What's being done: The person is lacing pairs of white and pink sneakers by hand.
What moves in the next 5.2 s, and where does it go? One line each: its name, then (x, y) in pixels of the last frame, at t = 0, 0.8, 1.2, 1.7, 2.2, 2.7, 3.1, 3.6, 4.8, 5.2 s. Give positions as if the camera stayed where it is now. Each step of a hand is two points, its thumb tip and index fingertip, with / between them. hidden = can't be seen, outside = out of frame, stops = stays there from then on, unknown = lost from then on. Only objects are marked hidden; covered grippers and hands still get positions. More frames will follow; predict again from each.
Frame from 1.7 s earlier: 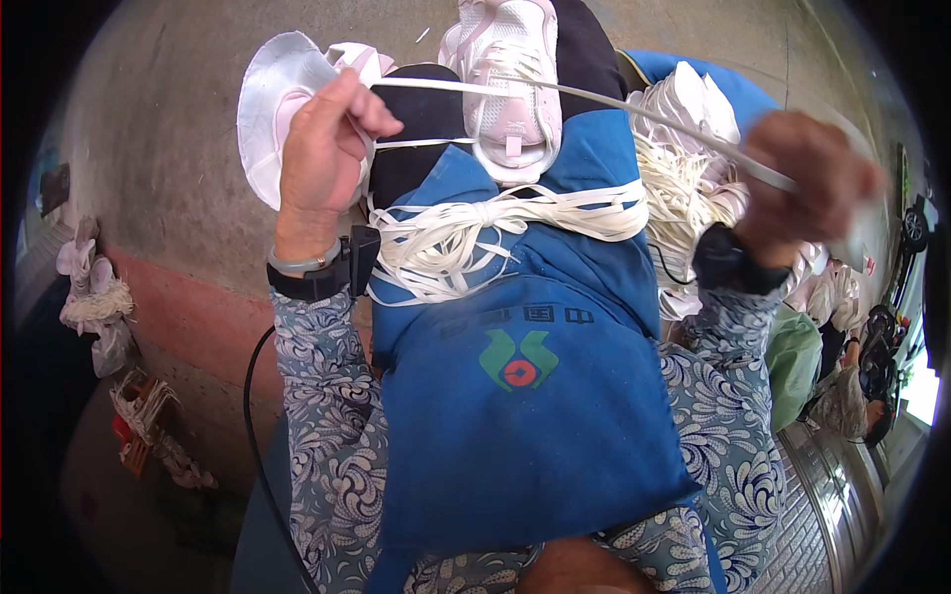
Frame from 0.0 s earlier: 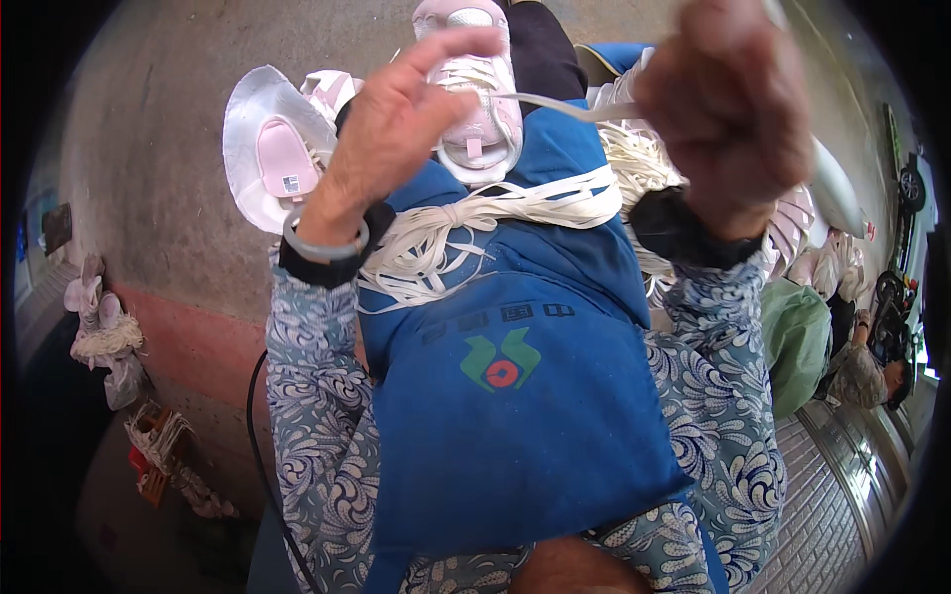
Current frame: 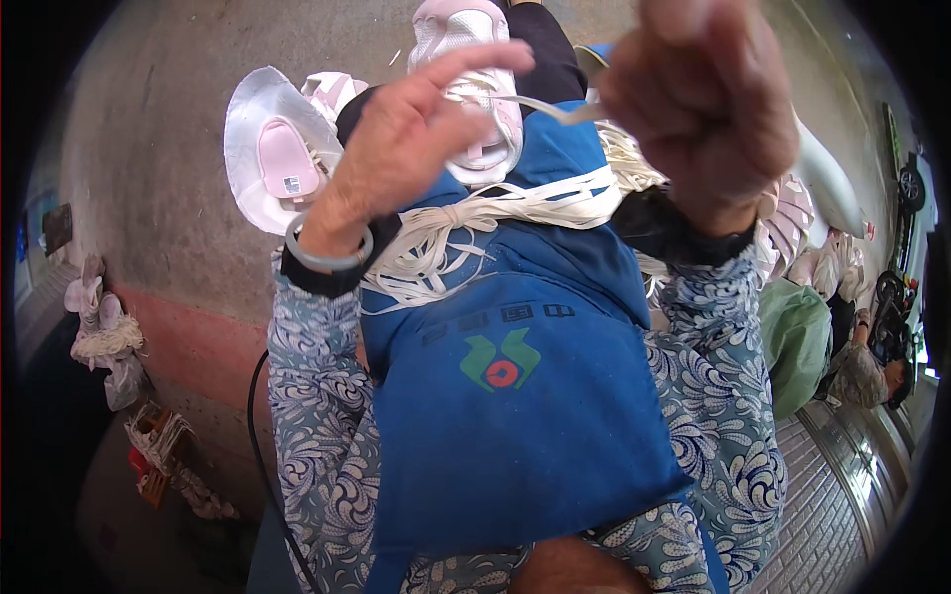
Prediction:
flat white shoelace: (484, 89) (465, 84) (467, 83) (472, 79) (473, 74) (462, 78) stops
left hand: (480, 119)/(502, 86) (468, 119)/(469, 116) (459, 148)/(454, 136) (466, 100)/(459, 97) (455, 92)/(444, 87) (448, 96)/(440, 92) (447, 95)/(438, 93) (443, 89)/(429, 88) (453, 99)/(445, 95) (451, 95)/(448, 85)
right hand: outside (468, 125)/(460, 129) (480, 143)/(473, 147) (506, 101)/(504, 93) (492, 104)/(495, 92) (483, 102)/(480, 96) (487, 101)/(480, 96) (480, 104)/(478, 99) (478, 104)/(481, 107) (492, 98)/(488, 93)

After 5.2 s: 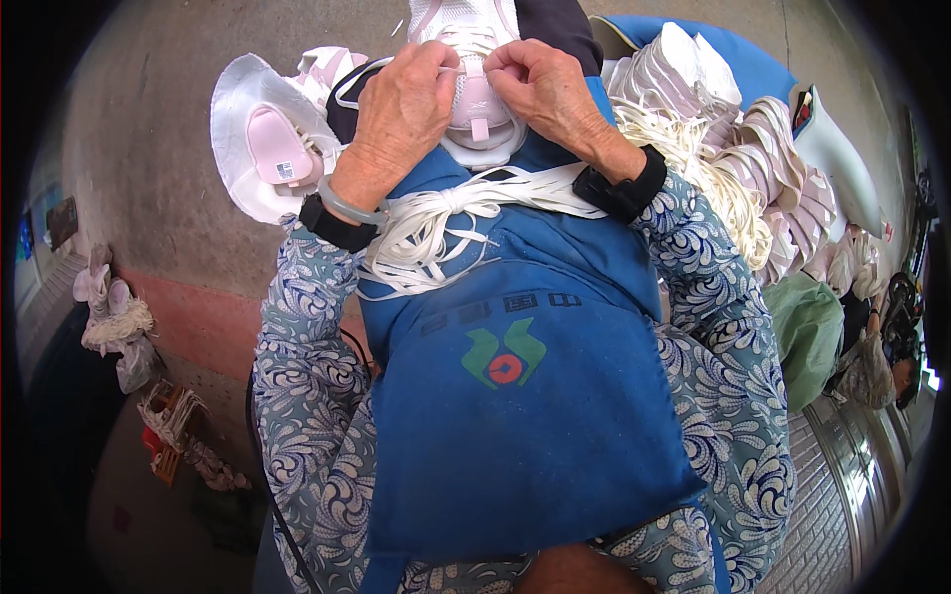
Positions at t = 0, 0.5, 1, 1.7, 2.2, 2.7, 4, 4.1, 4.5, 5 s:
white and pink sneaker upper: (473, 70) (471, 75) (470, 76) (470, 76) (470, 76) (463, 71) (462, 45) stops
left hand: (455, 71)/(452, 61) (454, 71)/(449, 61) (411, 64)/(399, 55) (400, 90)/(390, 86) (399, 108)/(395, 104) (427, 97)/(412, 103) (459, 65)/(451, 58) (458, 67)/(450, 61) (460, 76)/(454, 78) (425, 61)/(418, 75)
right hand: (500, 74)/(496, 68) (496, 73)/(492, 67) (568, 36)/(559, 40) (745, 77)/(748, 88) (556, 69)/(554, 65) (471, 73)/(481, 67) (492, 66)/(493, 61) (492, 68)/(492, 61) (491, 73)/(495, 63) (529, 72)/(521, 54)

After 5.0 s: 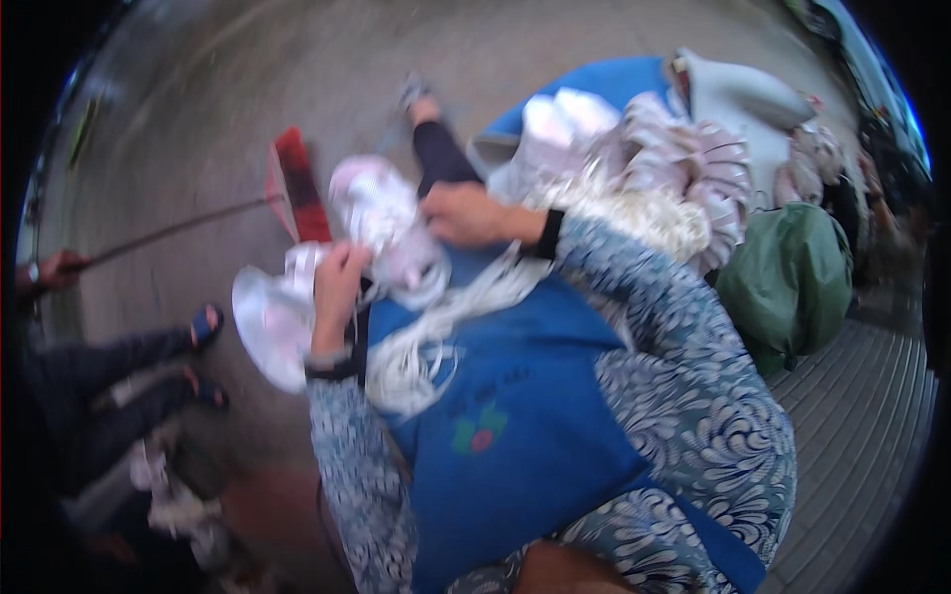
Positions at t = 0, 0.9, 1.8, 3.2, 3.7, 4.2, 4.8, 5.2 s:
left hand: (369, 248)/(370, 259) (370, 253)/(361, 247) (384, 248)/(380, 240) (264, 312)/(279, 323) (198, 404)/(208, 403) (254, 325)/(255, 311) (362, 269)/(364, 274) (366, 253)/(367, 255)
right hand: (437, 225)/(427, 214) (538, 178)/(530, 170) (422, 222)/(425, 218) (451, 229)/(450, 216) (450, 231)/(458, 229) (435, 231)/(429, 213) (442, 213)/(443, 211) (435, 231)/(429, 227)

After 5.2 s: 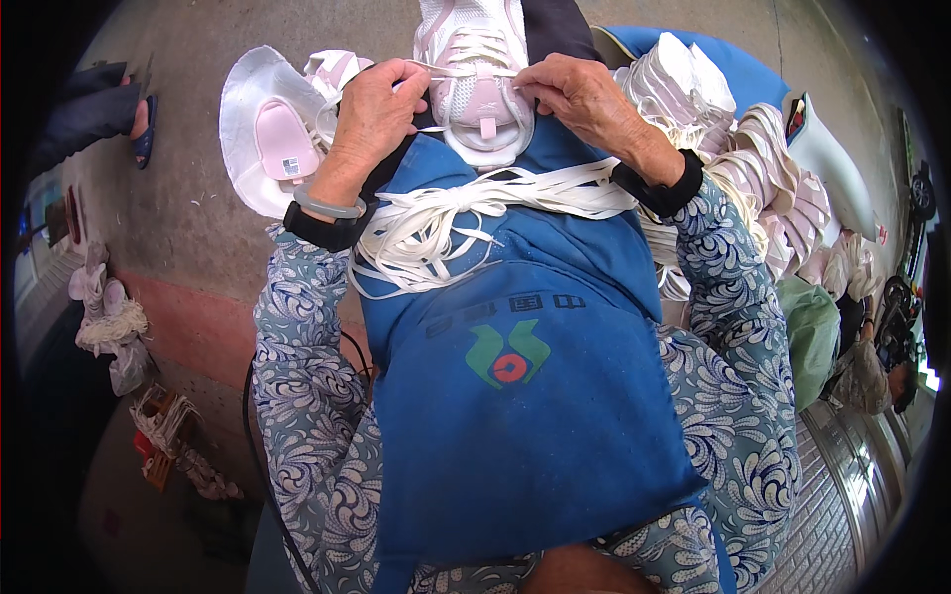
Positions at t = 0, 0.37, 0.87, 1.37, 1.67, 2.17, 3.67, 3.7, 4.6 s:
white and pink sneaker upper: (478, 71) (479, 72) (479, 74) (478, 69) (476, 70) (476, 57) stops
flat white shoelace: (477, 61) (478, 60) (479, 59) (477, 53) (475, 53) (475, 40) (472, 57) stops
left hand: (434, 72)/(429, 77) (435, 70)/(433, 73) (443, 67)/(434, 68) (442, 88)/(431, 56) (437, 87)/(431, 52) (445, 80)/(448, 71) (455, 76)/(445, 72) (455, 75)/(445, 73) (455, 85)/(446, 79)
right hand: (533, 88)/(525, 80) (531, 76)/(529, 71) (517, 88)/(532, 73) (515, 91)/(543, 83) (522, 83)/(536, 76) (523, 90)/(519, 75) (463, 90)/(471, 87) (462, 90)/(471, 87) (488, 103)/(491, 102)

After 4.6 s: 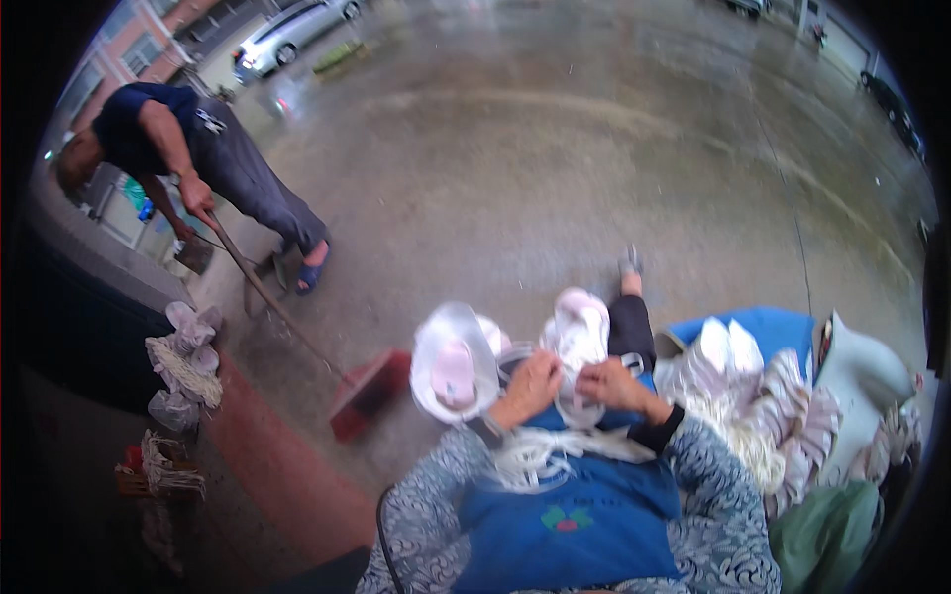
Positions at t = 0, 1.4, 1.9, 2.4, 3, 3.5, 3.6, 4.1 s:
left hand: (561, 371)/(557, 366) (581, 417)/(583, 436) (581, 428)/(582, 447) (599, 441)/(591, 459) (587, 446)/(579, 467) (559, 439)/(558, 461) (545, 428)/(547, 450) (570, 448)/(566, 468)
right hand: (580, 386)/(582, 386) (604, 364)/(604, 356) (598, 361)/(600, 356) (561, 354)/(569, 347) (585, 325)/(581, 322) (587, 320)/(582, 315) (606, 321)/(601, 315) (579, 418)/(568, 431)

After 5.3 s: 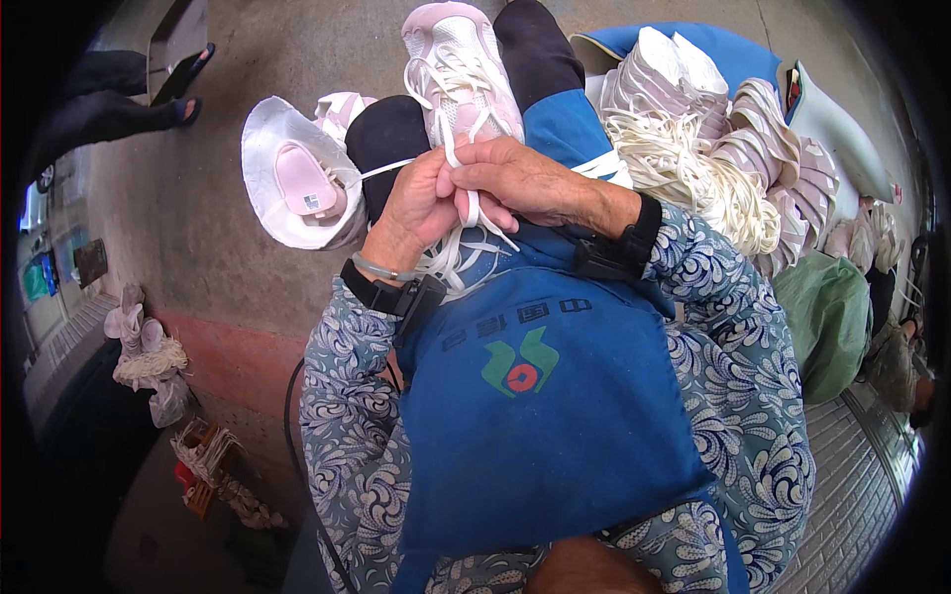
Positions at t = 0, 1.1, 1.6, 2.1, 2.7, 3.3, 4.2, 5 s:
white and pink sneaker upper: (462, 86) (462, 86) (462, 86) (462, 86) (454, 116) (455, 113) (451, 84) (467, 78)
flat white shoelace: (458, 92) (463, 88) (462, 90) (462, 89) (465, 91) (471, 83) (472, 71) (465, 83)
left hand: (453, 140)/(494, 156) (371, 140)/(383, 151) (409, 136)/(420, 148) (407, 130)/(420, 132) (405, 125)/(414, 120) (426, 114)/(422, 109) (439, 102)/(427, 99) (458, 126)/(439, 117)
right hand: (457, 173)/(452, 195) (567, 121)/(552, 112) (542, 116)/(542, 106) (529, 107)/(532, 102) (515, 112)/(524, 104) (525, 119)/(540, 114) (516, 121)/(519, 116) (476, 127)/(485, 123)

